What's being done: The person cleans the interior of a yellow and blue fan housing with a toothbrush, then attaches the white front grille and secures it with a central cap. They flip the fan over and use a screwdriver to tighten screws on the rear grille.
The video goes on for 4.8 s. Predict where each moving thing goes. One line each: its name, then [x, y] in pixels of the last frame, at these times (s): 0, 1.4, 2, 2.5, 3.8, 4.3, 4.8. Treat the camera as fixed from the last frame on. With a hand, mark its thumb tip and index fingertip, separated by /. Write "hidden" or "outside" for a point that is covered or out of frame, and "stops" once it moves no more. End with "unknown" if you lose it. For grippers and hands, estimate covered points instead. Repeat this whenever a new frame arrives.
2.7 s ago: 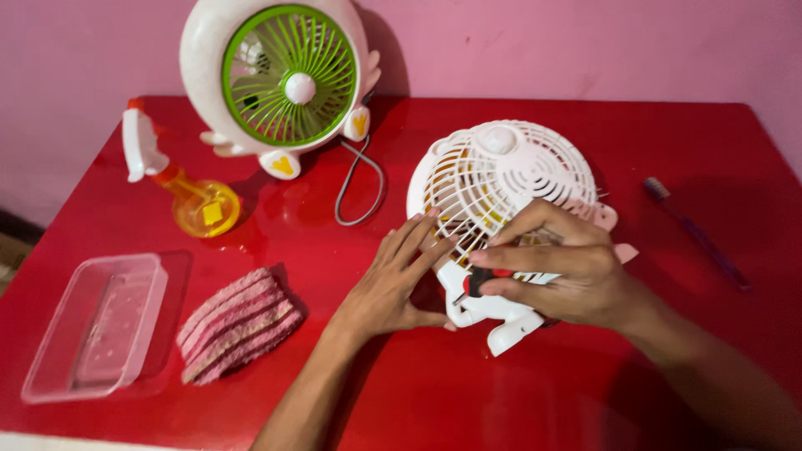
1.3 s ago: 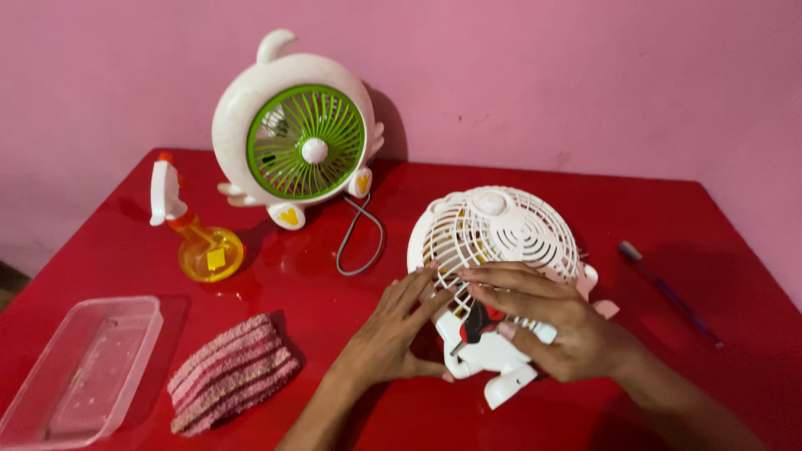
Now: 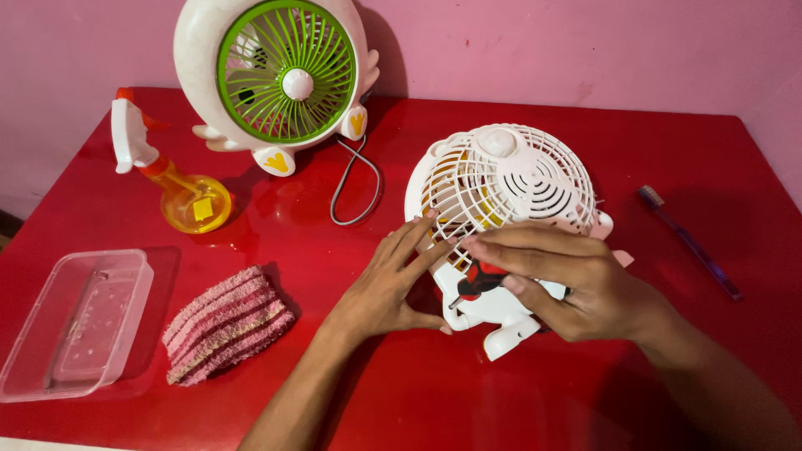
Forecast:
red and black screwdriver: [479, 278] [480, 293] [537, 260] [581, 282] [565, 296] [571, 286] [571, 296]
right hand: [504, 298]/[488, 258] [491, 311]/[468, 268] [550, 268]/[554, 218] [592, 279]/[599, 236] [572, 301]/[567, 265] [577, 288]/[576, 249] [573, 298]/[580, 256]

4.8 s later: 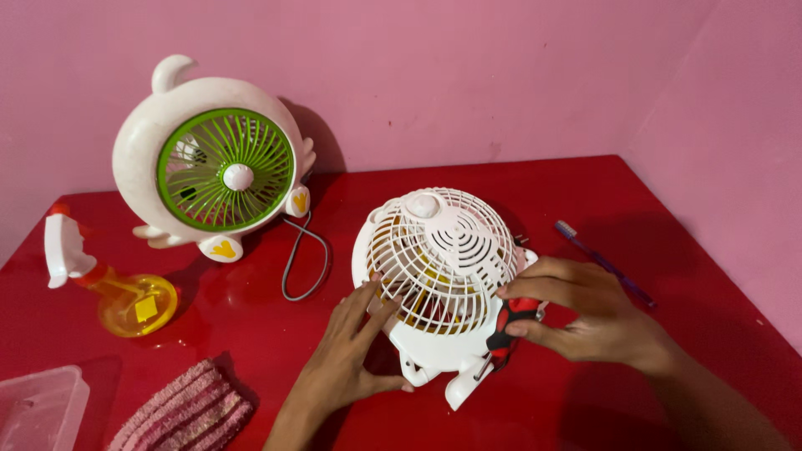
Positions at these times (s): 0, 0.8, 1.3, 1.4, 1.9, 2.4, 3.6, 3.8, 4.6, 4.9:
red and black screwdriver: [509, 331] [507, 343] [504, 340] [503, 333] [503, 344] [499, 352] [502, 349] [501, 352] [503, 353] [507, 355]
right hand: [511, 332]/[508, 294] [527, 353]/[501, 310] [516, 344]/[487, 300] [525, 343]/[494, 300] [536, 348]/[506, 318] [526, 351]/[497, 327] [536, 357]/[507, 327] [524, 364]/[490, 330] [527, 373]/[495, 333] [534, 374]/[504, 327]

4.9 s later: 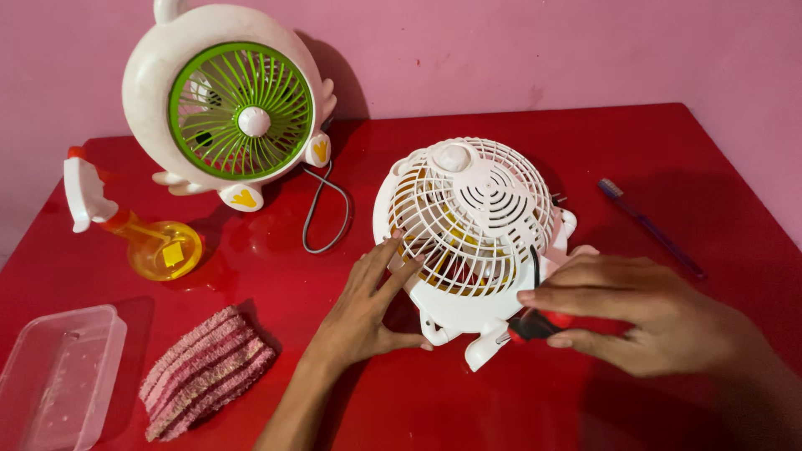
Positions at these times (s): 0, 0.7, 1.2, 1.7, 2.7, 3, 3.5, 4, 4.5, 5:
red and black screwdriver: [533, 326] [666, 222] [650, 206] [631, 218] [628, 208] [637, 218] [625, 230] [629, 220] stops
left hand: [429, 352]/[419, 255] [419, 343]/[412, 252] [418, 344]/[411, 253] [418, 346]/[411, 252] [418, 339]/[409, 247] [414, 339]/[406, 247] [421, 342]/[408, 251] stops
right hand: [562, 346]/[532, 296] [686, 228]/[685, 185] [658, 205]/[650, 173] [643, 225]/[616, 187] [645, 199]/[649, 153] [635, 208]/[649, 176] [630, 228]/[646, 191] [632, 223]/[654, 186] [636, 220]/[656, 190] [643, 215]/[658, 186]

